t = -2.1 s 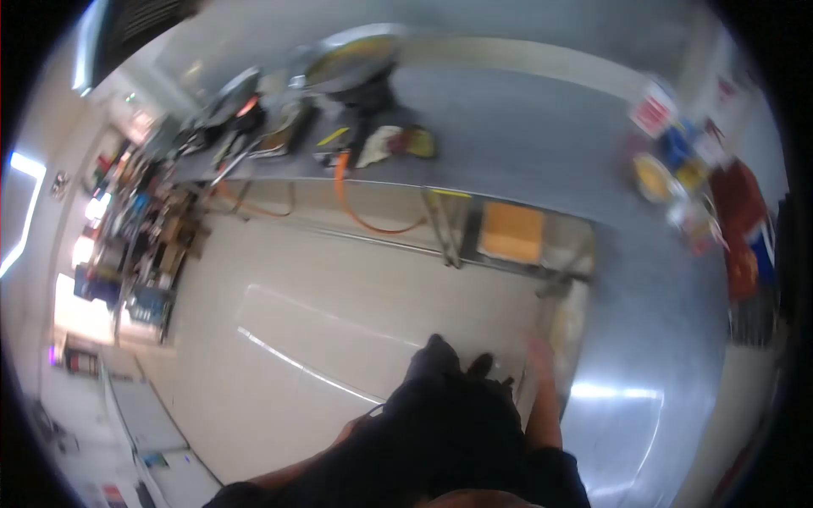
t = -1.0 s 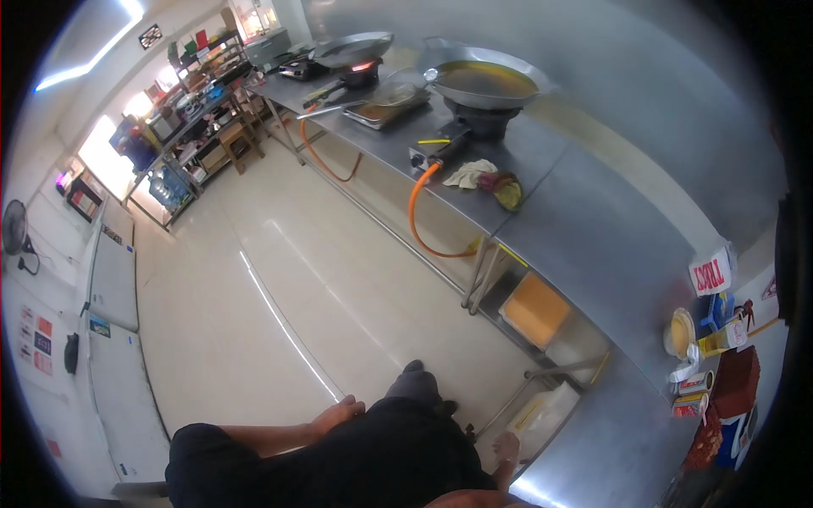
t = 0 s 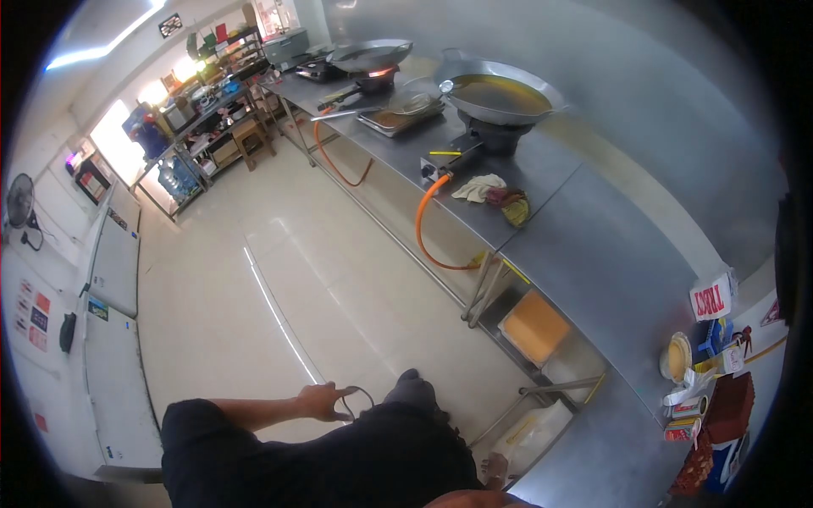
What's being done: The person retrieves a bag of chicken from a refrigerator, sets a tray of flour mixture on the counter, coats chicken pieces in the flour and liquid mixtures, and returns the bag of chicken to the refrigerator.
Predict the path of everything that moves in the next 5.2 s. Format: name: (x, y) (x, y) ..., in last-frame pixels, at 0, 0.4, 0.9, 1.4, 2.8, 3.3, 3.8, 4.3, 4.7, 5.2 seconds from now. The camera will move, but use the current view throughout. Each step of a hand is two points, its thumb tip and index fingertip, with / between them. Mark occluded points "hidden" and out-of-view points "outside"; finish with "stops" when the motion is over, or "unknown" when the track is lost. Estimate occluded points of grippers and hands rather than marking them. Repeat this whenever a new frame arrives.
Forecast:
left hand: (352, 419)/(354, 395) (358, 426)/(363, 413) (311, 431)/(312, 425) (243, 495)/(249, 493) outside outside unknown
right hand: (494, 451)/(488, 453) (494, 445)/(486, 446) (471, 438)/(471, 441) (337, 385)/(342, 385) outside unknown

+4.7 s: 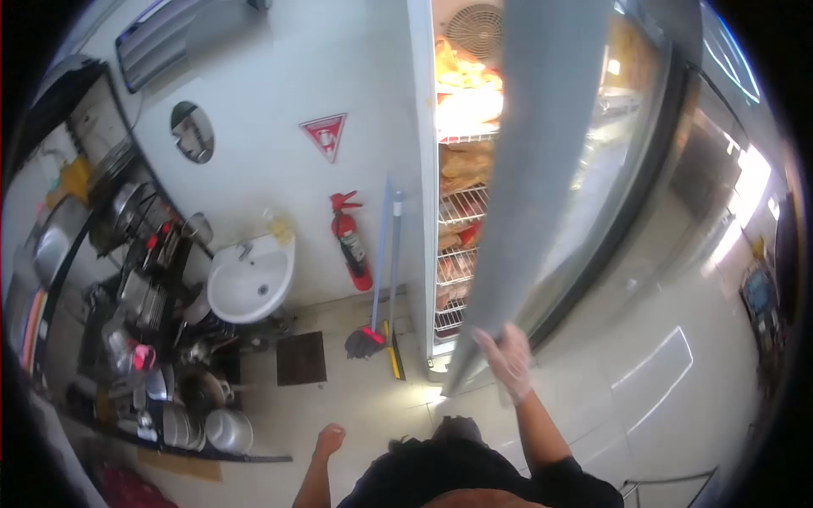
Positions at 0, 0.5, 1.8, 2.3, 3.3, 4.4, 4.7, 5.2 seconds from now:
glass refrigerator door: (572, 190) (673, 279) (714, 225) (714, 225) (714, 225) hidden hidden hidden
plastic bag of marinated chicken: hidden (462, 73) (540, 63) (621, 217) (699, 418) hidden hidden hidden
left hand: (346, 432)/(344, 431) (374, 399)/(373, 395) (462, 339)/(460, 337) (557, 238)/(582, 247) (693, 397)/(693, 403) (749, 400)/(744, 412) unknown
right hand: (480, 333)/(490, 328) (649, 390)/(674, 396) (563, 52)/(563, 54) (646, 231)/(648, 228) (713, 440)/(716, 439) unknown

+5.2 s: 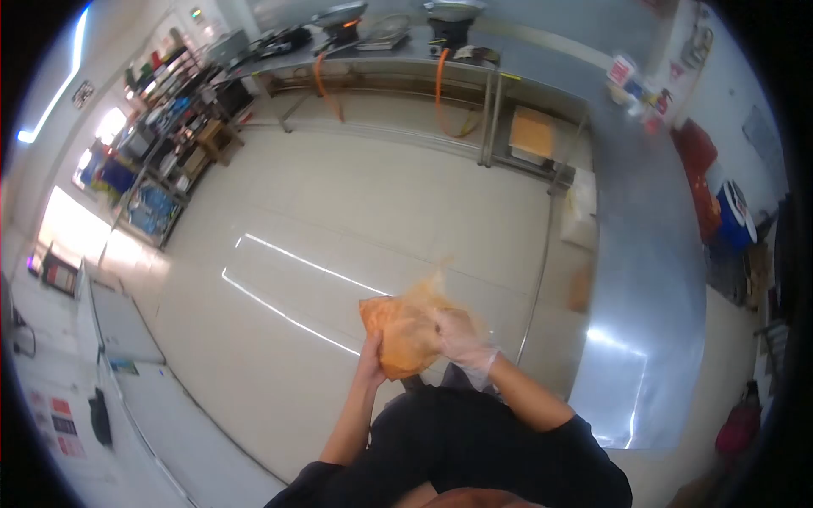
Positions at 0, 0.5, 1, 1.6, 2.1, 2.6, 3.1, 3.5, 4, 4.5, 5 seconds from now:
plastic bag of marinated chicken: (406, 330) (477, 196) (515, 124) (553, 94) (552, 160) (532, 186) (529, 165) (541, 160) (527, 171) (555, 151) (614, 120)
metal tray of flour mixture: (532, 135) (532, 135) (532, 135) (532, 135) (532, 135) (536, 145) (537, 126) (532, 111) (519, 73) (564, 63) (618, 113)
left hand: (373, 327)/(392, 319) (456, 189)/(467, 196) (497, 121)/(508, 133) (534, 83)/(543, 95) (508, 142)/(506, 143) (509, 148)/(509, 148) (507, 129)/(511, 128) (494, 113)/(501, 116) (473, 72)/(487, 76) (532, 56)/(547, 63) (593, 98)/(605, 104)
right hand: (415, 338)/(415, 308) (486, 186)/(492, 172) (518, 112)/(523, 110) (564, 94)/(569, 99) (565, 162)/(568, 171) (540, 180)/(540, 190) (536, 159)/(536, 169) (542, 152)/(546, 164) (528, 166)/(533, 183) (548, 143)/(552, 158) (612, 115)/(619, 126)

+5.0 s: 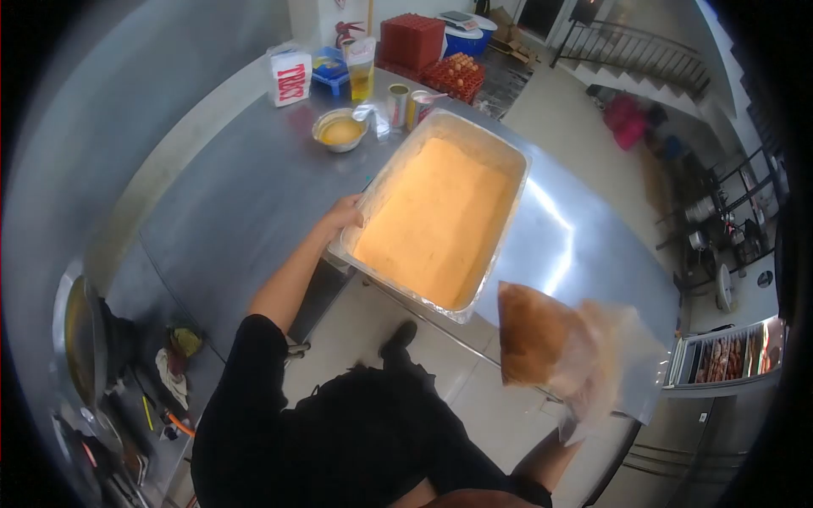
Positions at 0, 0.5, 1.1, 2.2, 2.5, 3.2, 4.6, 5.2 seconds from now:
plastic bag of marinated chicken: (559, 345) (423, 185) (344, 159) (332, 158) (356, 154) (353, 159) (328, 155) (337, 166)
metal tray of flour mixture: (436, 213) (424, 145) stops
raw chicken piece: hidden hidden hidden hidden hidden hidden (435, 171) (377, 182)
left hand: (360, 223)/(374, 200) (362, 165)/(390, 165) (314, 157)/(335, 158) (303, 153)/(318, 149) (318, 144)/(335, 145) (318, 147)/(339, 149) (283, 146)/(301, 143) (291, 153)/(311, 150)
right hand: (564, 355)/(573, 345) (451, 191)/(458, 179) (351, 146)/(357, 134) (438, 180)/(445, 181) (424, 151)/(412, 138) (372, 157)/(378, 147) (427, 179)/(427, 177) (419, 146)/(411, 140)

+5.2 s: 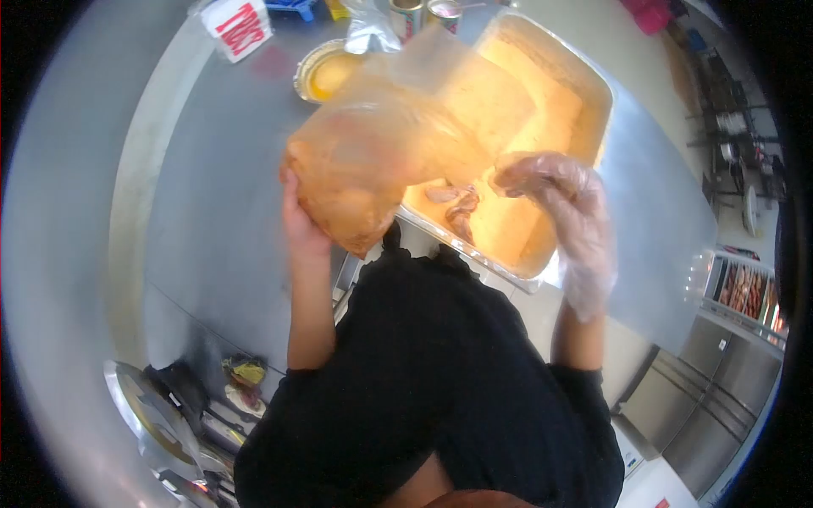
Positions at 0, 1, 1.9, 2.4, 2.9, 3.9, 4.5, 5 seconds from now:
plastic bag of marinated chicken: (362, 163) (386, 205) (377, 186) (397, 188) (395, 190) (270, 166) (253, 182) (261, 179)
raw chicken pieces: (459, 211) (459, 211) (459, 211) (459, 211) (459, 211) (459, 211) (459, 211) (445, 199)
left hand: (287, 170)/(312, 145) (360, 173)/(368, 156) (355, 154)/(359, 142) (360, 158)/(374, 146) (369, 160)/(372, 143) (251, 191)/(270, 171) (245, 212)/(258, 191) (246, 211)/(259, 188)
right hand: (527, 181)/(511, 168) (400, 204)/(393, 176) (404, 188)/(391, 160) (412, 181)/(393, 158) (426, 199)/(414, 174) (503, 175)/(489, 157) (496, 193)/(488, 160) (476, 191)/(477, 166)

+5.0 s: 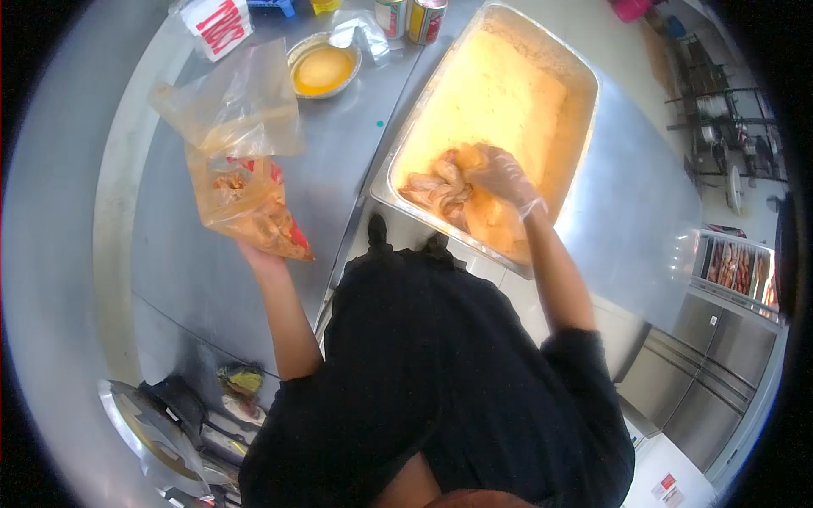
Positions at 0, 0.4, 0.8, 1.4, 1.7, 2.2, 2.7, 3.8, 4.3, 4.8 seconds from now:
plastic bag of marinated chicken: (244, 178) (247, 170) (254, 168) (261, 162) (256, 175) (259, 190) (330, 155) (278, 180) stops
raw chicken pieces: (442, 188) (432, 189) (454, 168) (456, 155) (427, 164) (428, 152) (428, 165) (452, 167) (453, 169) (427, 169)
left hand: (230, 213)/(242, 188) (227, 210)/(243, 183) (229, 207)/(245, 183) (240, 200)/(253, 179) (235, 200)/(249, 182) (235, 208)/(250, 188) (292, 149)/(308, 146) (230, 196)/(211, 202) (413, 146)/(392, 122) (414, 145)/(397, 126)
right hand: (467, 179)/(465, 154) (428, 186)/(429, 162) (448, 180)/(470, 146) (460, 156)/(475, 142) (430, 169)/(430, 136) (440, 158)/(446, 130) (423, 178)/(428, 160) (458, 191)/(464, 145) (461, 178)/(464, 162) (429, 183)/(427, 172)

